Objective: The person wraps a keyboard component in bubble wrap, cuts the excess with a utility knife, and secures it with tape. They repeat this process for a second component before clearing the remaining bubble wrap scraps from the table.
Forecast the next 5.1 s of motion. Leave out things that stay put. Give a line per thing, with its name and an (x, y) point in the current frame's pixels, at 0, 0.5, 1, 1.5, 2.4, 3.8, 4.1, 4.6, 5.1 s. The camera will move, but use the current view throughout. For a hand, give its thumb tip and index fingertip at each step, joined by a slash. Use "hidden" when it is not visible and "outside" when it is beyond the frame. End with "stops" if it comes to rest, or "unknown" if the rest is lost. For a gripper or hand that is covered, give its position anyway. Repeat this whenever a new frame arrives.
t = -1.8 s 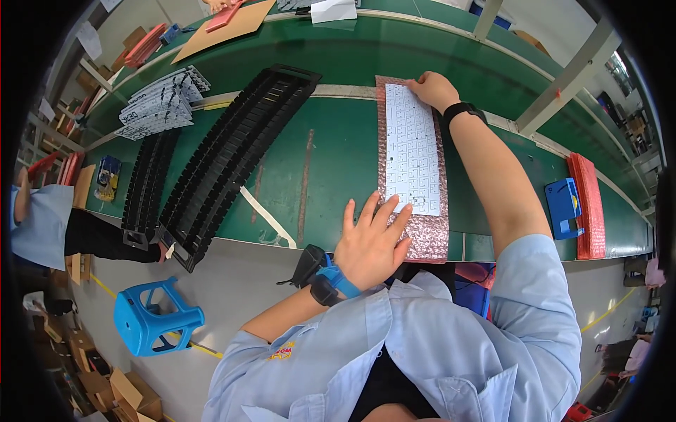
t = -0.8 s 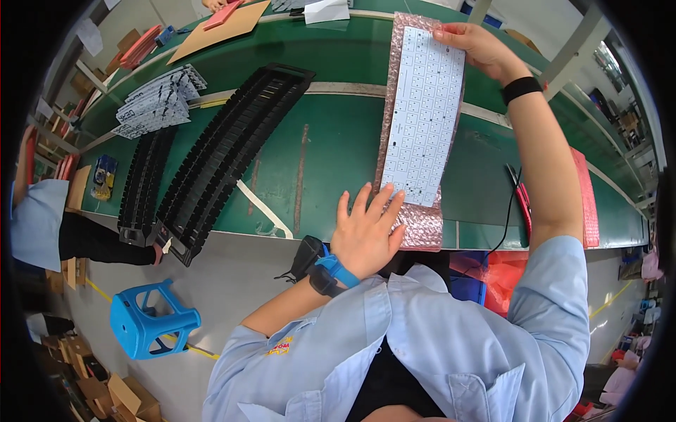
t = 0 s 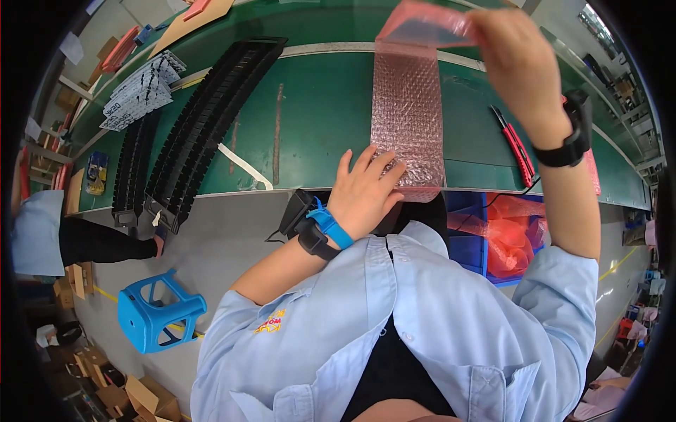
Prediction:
pink bubble wrap strip: (407, 105) (407, 117) (401, 112) (398, 108) (399, 108) (422, 183) (422, 183) (421, 184) (416, 108)
white keyboard plate: hidden hidden hidden (124, 112) (113, 120) (411, 111) (416, 113) (429, 86) hidden
left hand: (397, 195)/(402, 166) (381, 193)/(378, 169) (362, 167)/(364, 150) (153, 86)/(131, 110) (108, 152)/(103, 140) (400, 178)/(404, 155) (402, 178)/(404, 158) (399, 180)/(393, 169) (403, 195)/(410, 168)
right hand: (476, 32)/(471, 19) (413, 167)/(411, 154) (403, 172)/(406, 154) (404, 165)/(407, 152) (404, 164)/(407, 152) (424, 114)/(435, 104) (421, 55)/(426, 43) (435, 16)/(431, 6) outside

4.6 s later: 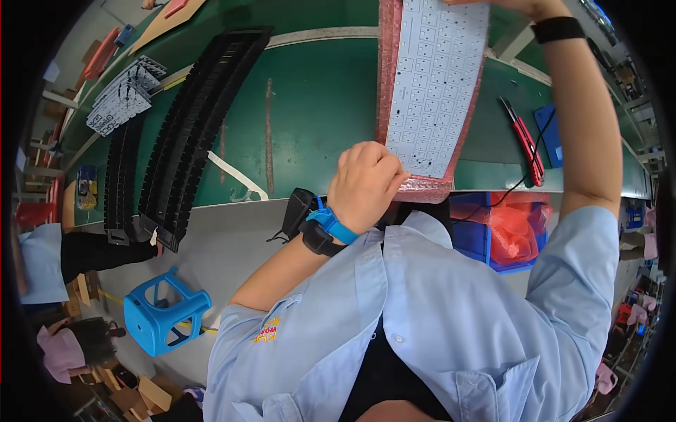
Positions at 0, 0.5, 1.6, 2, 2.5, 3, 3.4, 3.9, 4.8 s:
pink bubble wrap strip: (426, 186) (421, 106) (406, 87) (407, 86) (413, 87) (427, 175) (427, 175) (426, 167) (429, 139)
white keyboard plate: hidden hidden (104, 119) (111, 112) (89, 111) (415, 95) (419, 84) (417, 82) hidden
left hand: (402, 180)/(395, 169) (406, 195)/(413, 167) (144, 72)/(108, 99) (143, 90)/(118, 91) (99, 124)/(80, 136) (402, 157)/(385, 121) (392, 150)/(393, 120) (397, 149)/(407, 128) (420, 194)/(427, 162)
right hand: (443, 1)/outside outside (420, 143)/(422, 122) (419, 145)/(423, 124) (423, 143)/(426, 123) (432, 99)/(418, 94) (431, 93)/(433, 85) (427, 35)/(434, 28) unknown

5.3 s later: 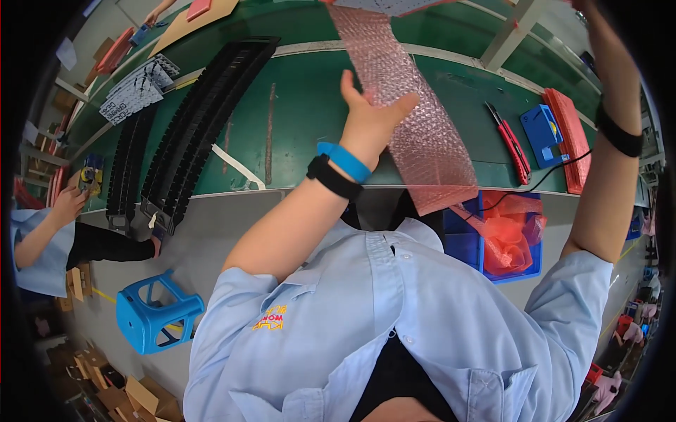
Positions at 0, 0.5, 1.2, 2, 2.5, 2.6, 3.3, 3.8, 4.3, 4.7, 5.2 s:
pink bubble wrap strip: (414, 116) (424, 95) (393, 116) (371, 108) (378, 137) (380, 143) (389, 187) (389, 187) (388, 180) (389, 165) (390, 102)
white keyboard plate: hidden hidden hidden (117, 107) (111, 106) (126, 101) (386, 98) (382, 97) (384, 98) (400, 64) (398, 16)
left hand: (411, 96)/(378, 76) (390, 135)/(399, 138) (386, 206)/(389, 209) (165, 59)/(128, 74) (127, 90)/(109, 97) (100, 108)/(83, 118) (363, 139)/(352, 124) (361, 166)/(370, 140) (370, 166)/(376, 140) (373, 173)/(380, 147) (394, 192)/(396, 166)

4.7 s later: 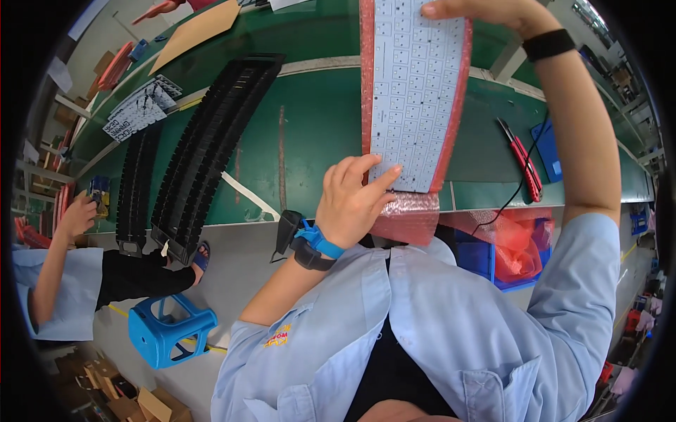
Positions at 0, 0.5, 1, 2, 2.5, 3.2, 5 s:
pink bubble wrap strip: (410, 209) (410, 143) (410, 132) (371, 133) (369, 124) (376, 127) (389, 209)
white keyboard plate: (414, 90) (412, 39) hidden hidden hidden hidden hidden
white keyboard plate: hidden (133, 126) (133, 126) (133, 126) (128, 120) (183, 102) (395, 108)
left hand: (387, 200)/(393, 174) (408, 216)/(409, 191) (395, 215)/(400, 198) (278, 170)/(266, 171) (169, 104)/(142, 97) (166, 168)/(148, 160) (369, 196)/(385, 179)
right hand: (425, 14)/(426, 9) (445, 23)/outside (443, 112)/(441, 94) (381, 194)/(380, 170) (383, 190)/(380, 168) (386, 182)/(388, 161) (411, 22)/(416, 23)

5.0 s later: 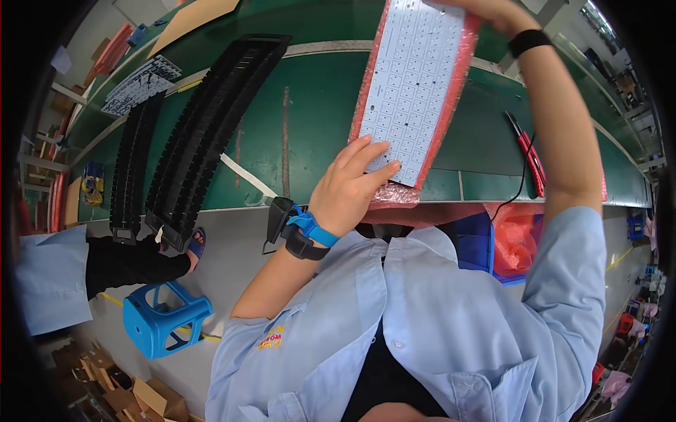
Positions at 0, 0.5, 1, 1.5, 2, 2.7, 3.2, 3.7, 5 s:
pink bubble wrap strip: (401, 193) (402, 134) (427, 130) (418, 124) (418, 119) (427, 108) (444, 106) (468, 110) (472, 111)
left hand: (376, 180)/(393, 164) (399, 206)/(403, 179) (384, 208)/(377, 201) (390, 236)/(389, 223) (392, 243)/(387, 234) (408, 138)/(378, 120) (460, 177)/(445, 133) (474, 197)/(463, 123) (472, 200)/(473, 143)

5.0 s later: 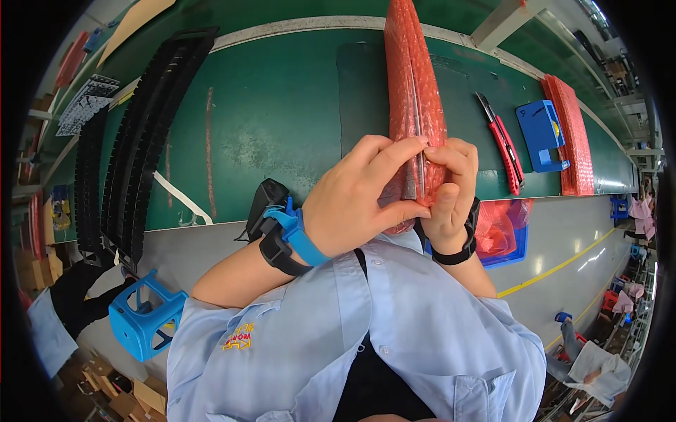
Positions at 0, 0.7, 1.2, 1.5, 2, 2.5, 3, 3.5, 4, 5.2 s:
pink bubble wrap strip: (414, 105) (413, 107) (412, 105) (411, 101) (402, 103) (363, 99) (355, 112) (352, 115) (363, 115) (358, 117)
red utility knife: (502, 143) (502, 143) (502, 143) (502, 143) (502, 143) (502, 143) (502, 143) (411, 107) (357, 46) (504, 128)
left hand: (421, 213)/(421, 143) (405, 202)/(415, 140) (404, 203)/(412, 139) (406, 201)/(412, 139) (396, 198)/(390, 120) (351, 185)/(338, 149) (321, 213)/(317, 193) (333, 223)/(341, 205) (347, 184)/(336, 154) (348, 196)/(341, 177)
right hand: (443, 188)/(428, 151) (434, 183)/(426, 149) (419, 170)/(425, 140) (413, 169)/(424, 139) (401, 182)/(419, 134) (378, 147)/(363, 115) (487, 116)/(503, 103) (404, 132)/(419, 102) (372, 65)/(390, 51) (499, 136)/(494, 113)

